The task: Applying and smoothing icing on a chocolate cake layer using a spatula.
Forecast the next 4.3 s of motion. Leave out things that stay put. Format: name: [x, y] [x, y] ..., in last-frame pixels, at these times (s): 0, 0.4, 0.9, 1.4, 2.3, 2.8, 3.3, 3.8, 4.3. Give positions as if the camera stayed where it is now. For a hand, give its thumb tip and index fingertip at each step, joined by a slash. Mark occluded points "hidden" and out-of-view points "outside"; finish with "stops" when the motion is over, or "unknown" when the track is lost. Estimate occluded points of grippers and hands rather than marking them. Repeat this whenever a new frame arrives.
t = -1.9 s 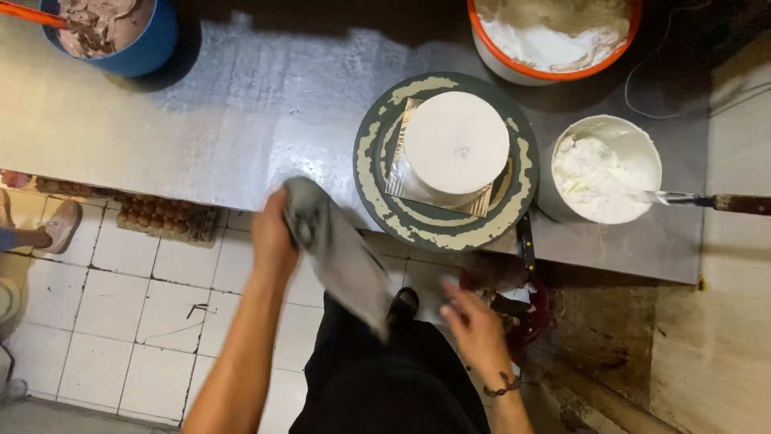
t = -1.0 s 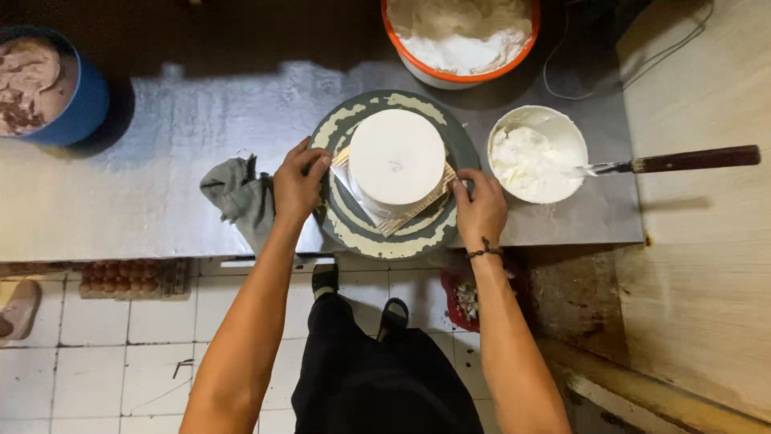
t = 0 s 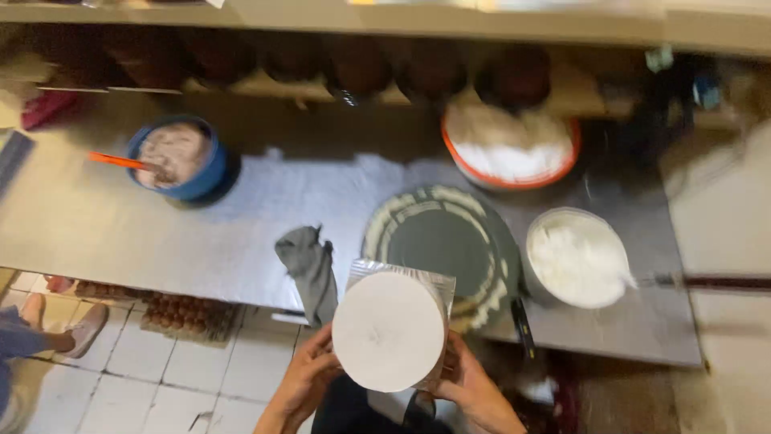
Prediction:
white frosted cake on a gold board: [389, 329] [182, 49] outside outside outside outside hidden hidden hidden
chocolate layer cake on a gold board: hidden outside outside outside outside [297, 216] [467, 258] [450, 246] [450, 246]
long spatula with a brown wooden handle: [687, 282] [687, 282] [687, 282] [687, 282] [687, 282] [687, 282] [687, 282] [737, 276] [692, 320]
left hand: [340, 352]/[347, 317] [190, 137]/[209, 90] outside outside outside [255, 232]/[268, 211] [410, 262]/[413, 244] [567, 368]/[569, 332] [589, 326]/[547, 280]
right hand: [424, 377]/[432, 324] [323, 151]/[318, 100] outside/[333, 1] [347, 2]/[347, 5] outside/[219, 5] [336, 268]/[374, 234] [494, 326]/[504, 321] [765, 291]/[744, 266] [711, 322]/[700, 313]

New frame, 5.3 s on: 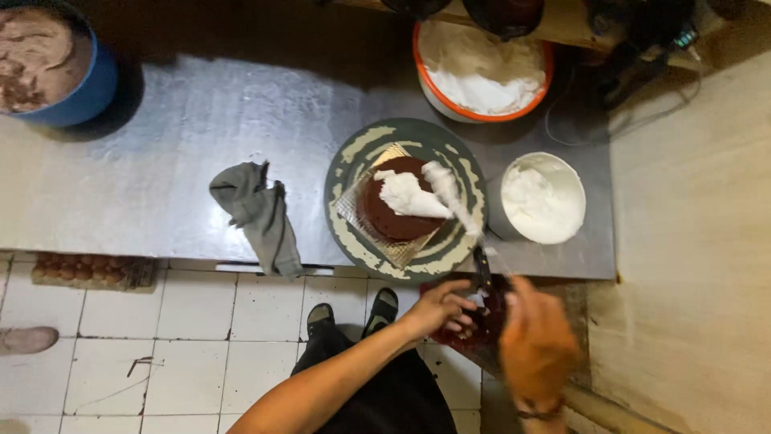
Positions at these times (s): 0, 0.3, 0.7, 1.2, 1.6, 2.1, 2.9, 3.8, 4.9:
long spatula with a brown wooden handle: [488, 247] [616, 250] [520, 265] [528, 260] [525, 264] [491, 220] [547, 281] stops
icing spatula with a black handle: [479, 256] [479, 256] [479, 256] [479, 256] [479, 256] [479, 256] [465, 248] [451, 275] [452, 251]
left hand: [458, 309]/[466, 283] [470, 296]/[472, 258] [479, 271]/[464, 221] [471, 295]/[463, 248] [447, 316]/[452, 279] [416, 319]/[427, 301] [324, 273]/[326, 277] [340, 190]/[342, 186] [322, 202]/[320, 195]
right hand: [513, 298]/[519, 281] [639, 290]/[643, 268] [527, 276]/[527, 263] [531, 288]/[532, 273] [529, 320]/[535, 299] [509, 283]/[512, 264] [457, 279]/[469, 258] [425, 290]/[420, 292] [424, 275]/[422, 275]

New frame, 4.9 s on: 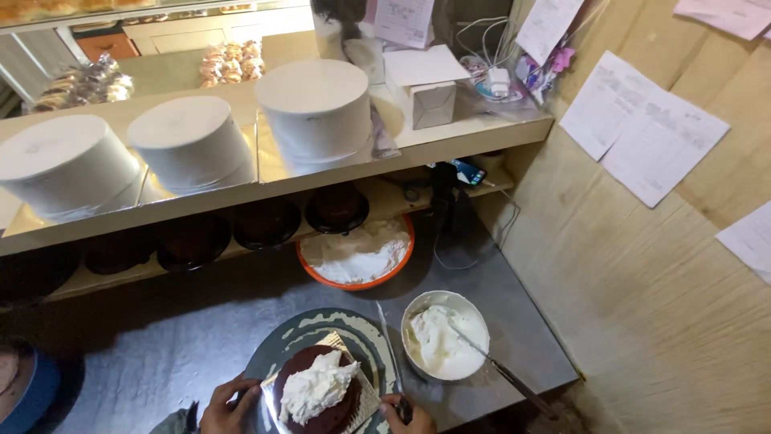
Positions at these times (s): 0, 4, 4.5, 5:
icing spatula with a black handle: [394, 368] hidden hidden [430, 320]

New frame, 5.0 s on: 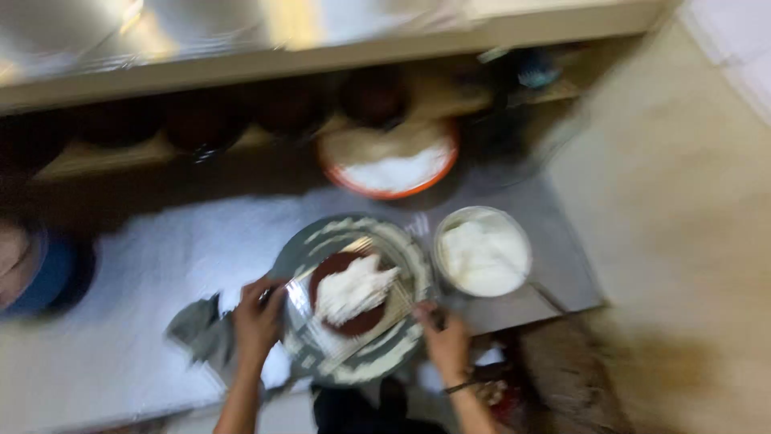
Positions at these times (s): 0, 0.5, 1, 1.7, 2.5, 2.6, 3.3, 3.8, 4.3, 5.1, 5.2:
worn green cake turntable: [353, 299] [353, 299] [338, 291] [338, 291] [330, 279] [331, 281] [325, 275] stops
chocolate layer cake on a gold board: [351, 293] [319, 301] [300, 320] stops
icing spatula with a black handle: [431, 289] [403, 272] [404, 255] [383, 317] [381, 318] [377, 346] [379, 340] [364, 335] [363, 362] [379, 347] [379, 347]
left hand: [284, 290]/[284, 282] [253, 300]/[249, 293] [250, 315]/[224, 299] [282, 367]/[259, 353] [307, 373]/[288, 362] [311, 375]/[297, 364] [266, 367]/[263, 352] [250, 362]/[244, 346] [265, 375]/[262, 360] stops
right hand: [417, 314]/[421, 311] [389, 311]/[391, 307] [414, 303]/[411, 292] [406, 347]/[395, 312] [414, 360]/[399, 328] [409, 376]/[389, 344] [412, 374]/[394, 341] [412, 374]/[392, 348] [412, 389]/[385, 369] [424, 387]/[401, 364] [424, 388]/[408, 357]

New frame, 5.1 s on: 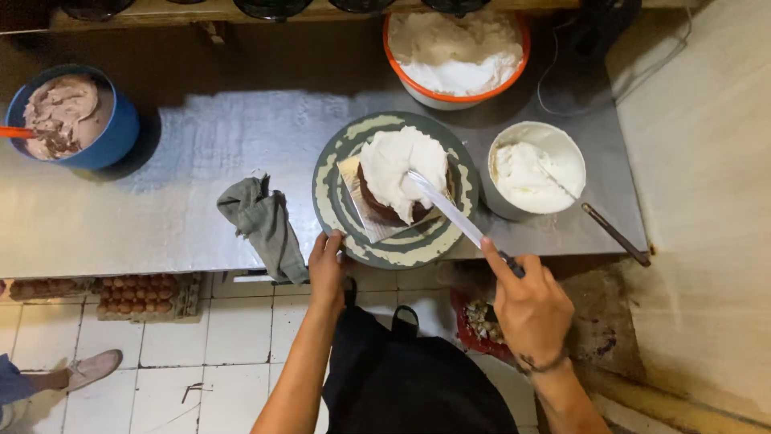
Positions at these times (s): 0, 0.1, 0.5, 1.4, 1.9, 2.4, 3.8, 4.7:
icing spatula with a black handle: [465, 224] [463, 227] [461, 233] [458, 225] [447, 241] [455, 226] [441, 232] [433, 233]
left hand: [338, 234]/[344, 230] [341, 234]/[345, 229] [350, 247]/[356, 243] [331, 233]/[340, 234] [349, 251]/[357, 254] [364, 261]/[370, 265] [363, 261]/[373, 266] [399, 278]/[403, 275]
right hand: [500, 274]/[485, 241] [498, 276]/[491, 241] [502, 280]/[488, 254] [485, 275]/[474, 244] [491, 287]/[471, 255] [489, 284]/[483, 252] [465, 288]/[461, 253] [455, 288]/[451, 252]

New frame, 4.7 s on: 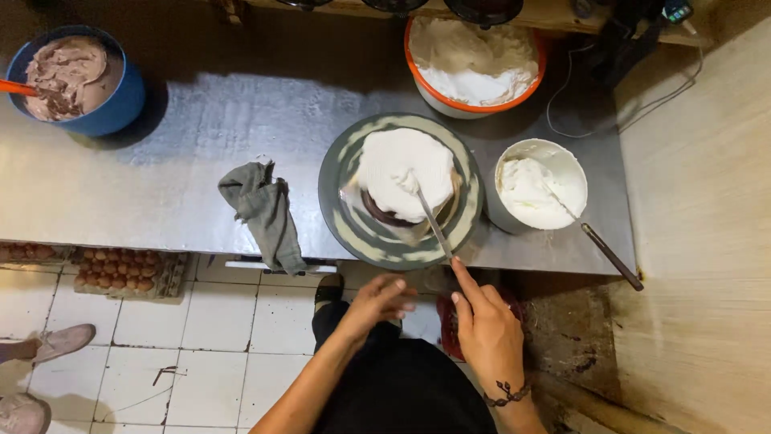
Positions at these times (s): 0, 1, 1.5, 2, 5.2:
worn green cake turntable: [401, 192] [390, 215] [390, 215] [390, 215] [415, 210]
long spatula with a brown wooden handle: [584, 225] [584, 225] [580, 147] [586, 135] [586, 135]
icing spatula with a black handle: [441, 239] [578, 339] [610, 390] [600, 229] [366, 205]
left hand: [398, 280]/[401, 277] [545, 301]/[557, 285] [644, 124]/[641, 106] [510, 263]/[490, 239] [387, 265]/[390, 250]
right hand: [457, 296]/[457, 259] [595, 394]/[607, 373] outside [614, 232]/[609, 228] [419, 141]/[389, 136]

